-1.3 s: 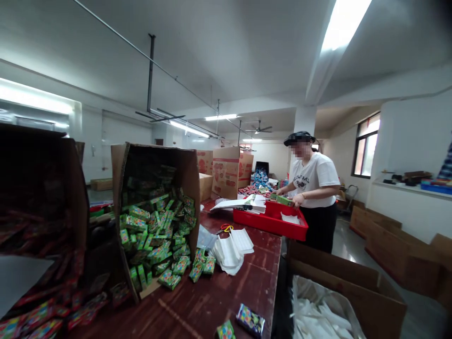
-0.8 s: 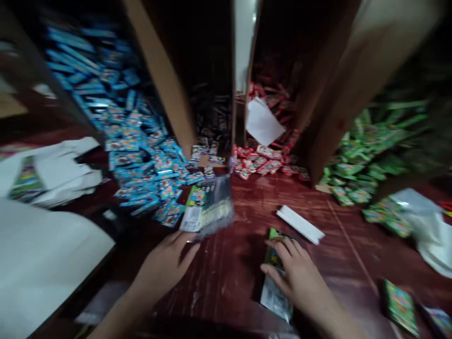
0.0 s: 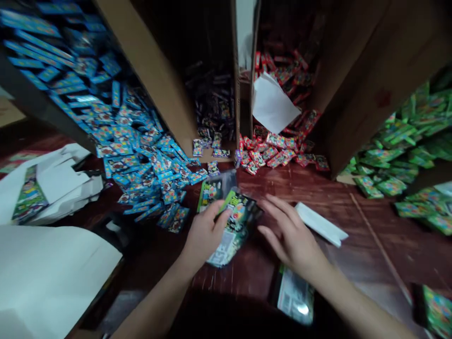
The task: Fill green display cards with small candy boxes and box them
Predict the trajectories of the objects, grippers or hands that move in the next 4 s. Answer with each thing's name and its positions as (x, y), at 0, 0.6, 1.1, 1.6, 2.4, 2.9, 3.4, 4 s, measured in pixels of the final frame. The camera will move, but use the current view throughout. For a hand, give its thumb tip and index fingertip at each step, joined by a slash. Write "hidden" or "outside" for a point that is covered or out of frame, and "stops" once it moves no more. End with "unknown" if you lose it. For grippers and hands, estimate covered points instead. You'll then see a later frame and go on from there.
green display card in clear sleeve: (295, 290) (301, 276) (156, 309) (152, 292) stops
green display card in clear sleeve: (232, 229) (219, 211) (219, 211) (219, 214) (244, 235) (269, 251) (262, 248) (271, 232)
left hand: (230, 214)/(231, 208) (285, 264)/(280, 240) (147, 298)/(150, 281) (236, 226)/(210, 203) (241, 222)/(244, 204) (275, 247)/(275, 242) (255, 247)/(252, 234) (204, 179)/(202, 175)
right hand: (266, 233)/(263, 206) (324, 260)/(321, 248) (231, 235)/(225, 214) (219, 216)/(221, 194) (254, 208)/(262, 207) (285, 226)/(278, 215) (272, 239)/(272, 228) (219, 180)/(210, 165)

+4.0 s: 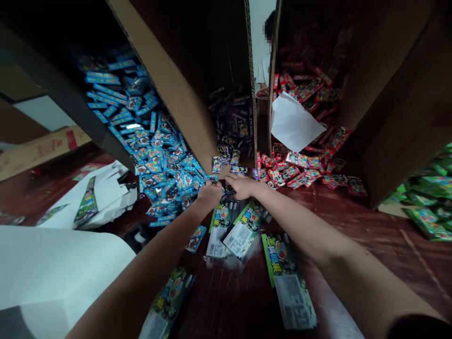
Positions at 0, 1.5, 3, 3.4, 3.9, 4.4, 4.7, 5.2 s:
green display card in clear sleeve: (288, 280) (288, 280) (288, 280) (288, 280) (288, 280) (288, 280) (294, 270) (295, 301)
small blue candy box: hidden (371, 306) (403, 308) stops
small purple candy box: hidden (394, 318) (435, 325) stops
small red candy box: hidden hidden (368, 230) outside outside (440, 331) stops
left hand: (221, 194)/(220, 189) (360, 320)/(371, 268) (376, 244)/(409, 249) outside outside outside (293, 282)/(339, 275) (300, 325)/(305, 283)
right hand: (236, 197)/(227, 181) outside/(382, 281) outside outside outside outside outside outside

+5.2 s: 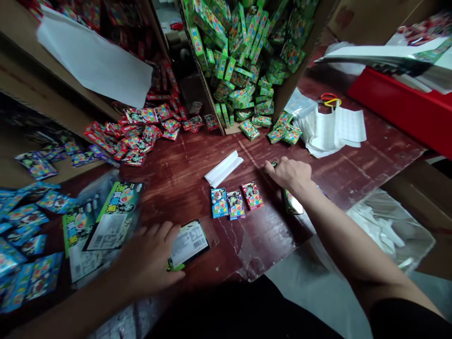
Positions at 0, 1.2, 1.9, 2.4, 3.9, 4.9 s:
green display card in clear sleeve: (180, 248) (179, 248) (193, 237) (198, 237) (192, 245) (169, 273)
small blue candy box: (219, 202) (210, 238) hidden hidden hidden hidden
small purple candy box: (235, 204) (223, 233) (221, 229) hidden hidden hidden
small red candy box: (252, 196) (241, 204) (234, 216) (229, 226) hidden hidden
small green candy box: (273, 168) (263, 184) (263, 184) (263, 184) (201, 201) hidden
left hand: (177, 264)/(181, 229) (187, 267)/(188, 223) (197, 255)/(197, 218) (202, 253)/(204, 216) (201, 235)/(180, 211) (169, 233)/(175, 229)
right hand: (266, 163)/(282, 168) (220, 250)/(208, 225) (227, 250)/(211, 216) (234, 242)/(220, 213) (212, 213)/(208, 194) (192, 231)/(190, 225)

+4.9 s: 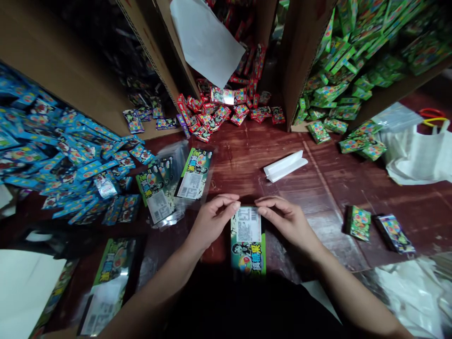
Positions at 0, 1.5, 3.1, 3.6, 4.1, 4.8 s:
folded white backing paper: (285, 166) (265, 189) hidden hidden hidden hidden
white sticker sheet: outside outside outside outside outside (306, 198)
left hand: (239, 206)/(241, 204) (265, 162)/(257, 157) unknown
right hand: (260, 212)/(257, 206) (292, 168)/(287, 160) outside outside outside (343, 215)/(329, 218)

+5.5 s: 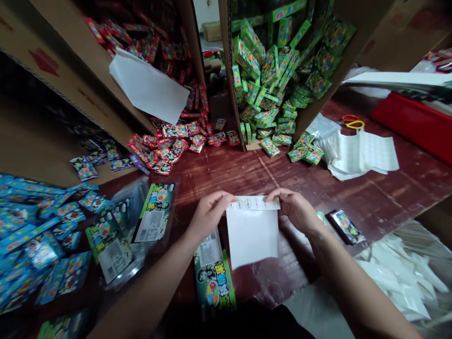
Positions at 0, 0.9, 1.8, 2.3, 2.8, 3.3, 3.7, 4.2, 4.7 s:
white sticker sheet: (253, 231) (251, 217) (248, 215) (245, 216) (247, 209) (245, 210) (246, 210) (242, 213) (242, 213)
left hand: (233, 200)/(236, 203) (247, 194)/(243, 195) (238, 186)/(234, 188) (236, 184)/(234, 190) (253, 205)/(256, 193) (251, 207)/(256, 194) (252, 207)/(257, 194) (205, 217)/(211, 213) (190, 256)/(193, 247)
right hand: (276, 194)/(269, 203) (264, 197)/(263, 194) (265, 183)/(261, 187) (254, 181)/(258, 195) (263, 188)/(263, 186) (265, 187)/(261, 185) (261, 184)/(256, 171) (266, 202)/(267, 177) (193, 252)/(181, 224)

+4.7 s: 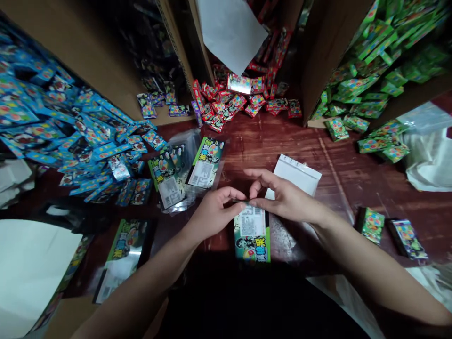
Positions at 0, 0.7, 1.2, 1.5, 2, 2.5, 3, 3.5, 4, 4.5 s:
green display card in clear sleeve: (251, 233) (245, 227) (259, 230) (255, 239) (260, 245) (262, 256) (269, 260) (217, 256) (94, 271) (64, 301)
green display card in clear sleeve: (206, 162) (206, 162) (206, 162) (206, 162) (206, 162) (206, 162) (206, 162) (206, 162) (205, 169) (213, 221)
left hand: (245, 205)/(246, 199) (231, 201)/(231, 183) (241, 231)/(235, 218) (242, 213)/(241, 200) (250, 210)/(253, 206) (256, 217)/(257, 215) (265, 222)/(266, 218) (254, 256)/(218, 200) (138, 254)/(110, 236) (220, 212)/(222, 196)
right hand: (254, 202)/(244, 174) (271, 205)/(283, 165) (267, 199)/(289, 167) (266, 211)/(283, 189) (276, 214)/(290, 181) (279, 214)/(293, 178) (275, 222)/(275, 222) (238, 209)/(235, 202) (206, 205)/(202, 184) (223, 237)/(212, 200)

